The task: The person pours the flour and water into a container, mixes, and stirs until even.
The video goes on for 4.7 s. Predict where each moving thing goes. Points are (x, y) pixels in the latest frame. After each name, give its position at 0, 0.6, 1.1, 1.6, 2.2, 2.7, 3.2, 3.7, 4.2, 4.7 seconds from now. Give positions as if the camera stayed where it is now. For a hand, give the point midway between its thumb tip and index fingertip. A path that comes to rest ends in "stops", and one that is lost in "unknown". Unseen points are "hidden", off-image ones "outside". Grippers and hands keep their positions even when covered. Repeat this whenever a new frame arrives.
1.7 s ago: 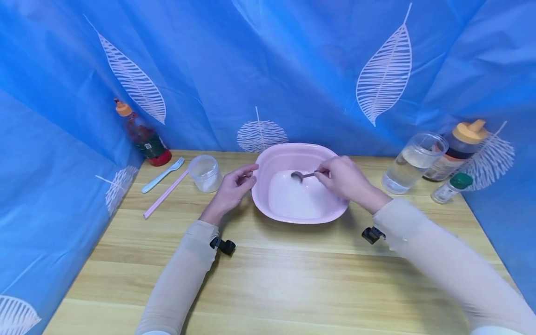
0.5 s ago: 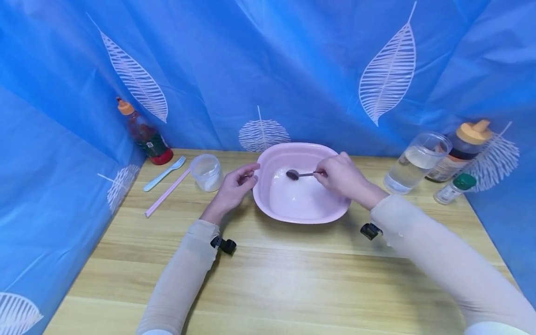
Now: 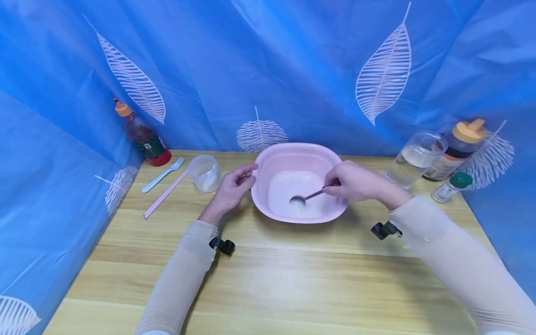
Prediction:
brown long-handled measuring spoon: (316, 194) (320, 175) (299, 191) (335, 181) (302, 185) (333, 183) (308, 192) (326, 173) (305, 190) (326, 183)
right hand: (327, 193) (328, 176) (310, 191) (345, 183) (314, 186) (343, 186) (320, 191) (334, 175) (316, 191) (337, 186)

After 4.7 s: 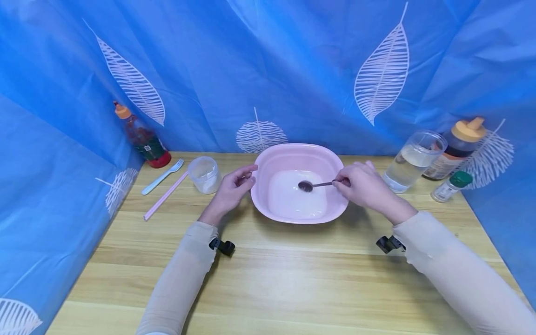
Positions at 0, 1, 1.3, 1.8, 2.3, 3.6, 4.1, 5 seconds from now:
brown long-handled measuring spoon: (325, 183) (305, 191) (320, 178) (311, 180) (308, 197) (303, 202) (323, 178) (297, 195)
right hand: (336, 186) (317, 192) (330, 180) (318, 185) (319, 200) (313, 201) (332, 181) (309, 197)

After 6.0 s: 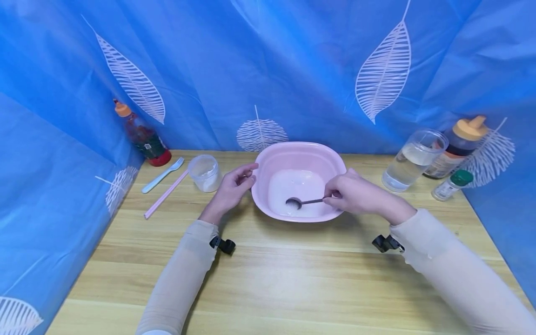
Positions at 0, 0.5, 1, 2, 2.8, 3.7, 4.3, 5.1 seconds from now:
brown long-handled measuring spoon: (314, 201) (328, 179) (331, 182) (329, 175) (304, 201) (332, 188) (329, 189) (310, 201)
right hand: (328, 203) (338, 181) (338, 182) (337, 179) (315, 201) (342, 192) (341, 193) (325, 201)

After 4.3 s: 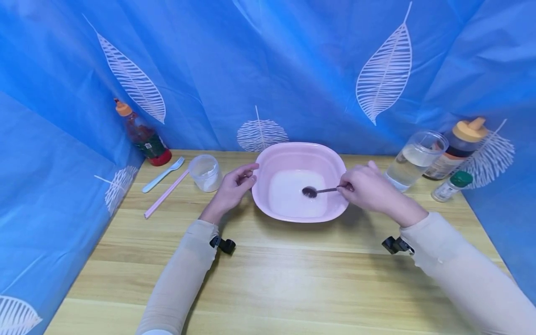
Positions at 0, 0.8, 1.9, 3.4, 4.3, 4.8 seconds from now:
brown long-handled measuring spoon: (329, 190) (310, 201) (300, 193) (307, 206) (310, 205) (323, 181)
right hand: (341, 194) (325, 202) (310, 198) (323, 206) (324, 205) (335, 186)

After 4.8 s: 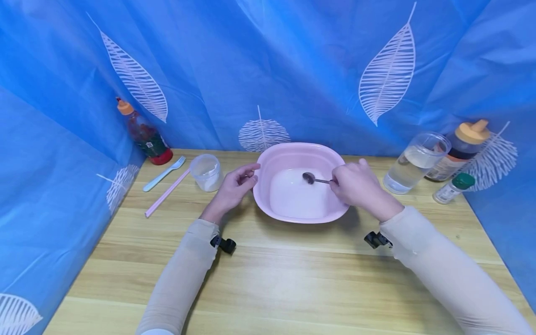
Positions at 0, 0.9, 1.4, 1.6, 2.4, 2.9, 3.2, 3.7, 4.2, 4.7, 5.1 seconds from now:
brown long-handled measuring spoon: (325, 181) (306, 204) (329, 182) (332, 180) (341, 190) (345, 189) (350, 189) (359, 188) (389, 199) (396, 220) (392, 225)
right hand: (337, 187) (321, 206) (342, 187) (347, 187) (359, 195) (364, 198) (367, 197) (383, 196) (415, 212) (419, 234) (414, 239)

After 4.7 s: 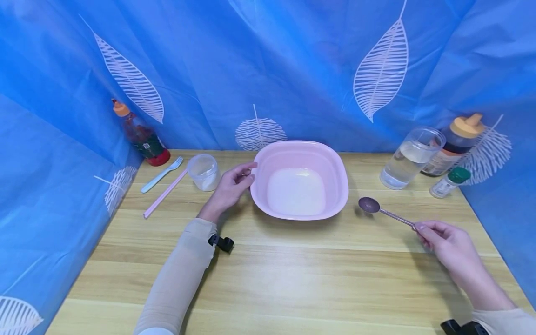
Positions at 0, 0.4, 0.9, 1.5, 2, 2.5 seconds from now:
brown long-handled measuring spoon: (393, 216) (389, 221) (389, 222) (385, 222) stops
right hand: (416, 229) (411, 234) (410, 233) (401, 235) (400, 235) (402, 225)

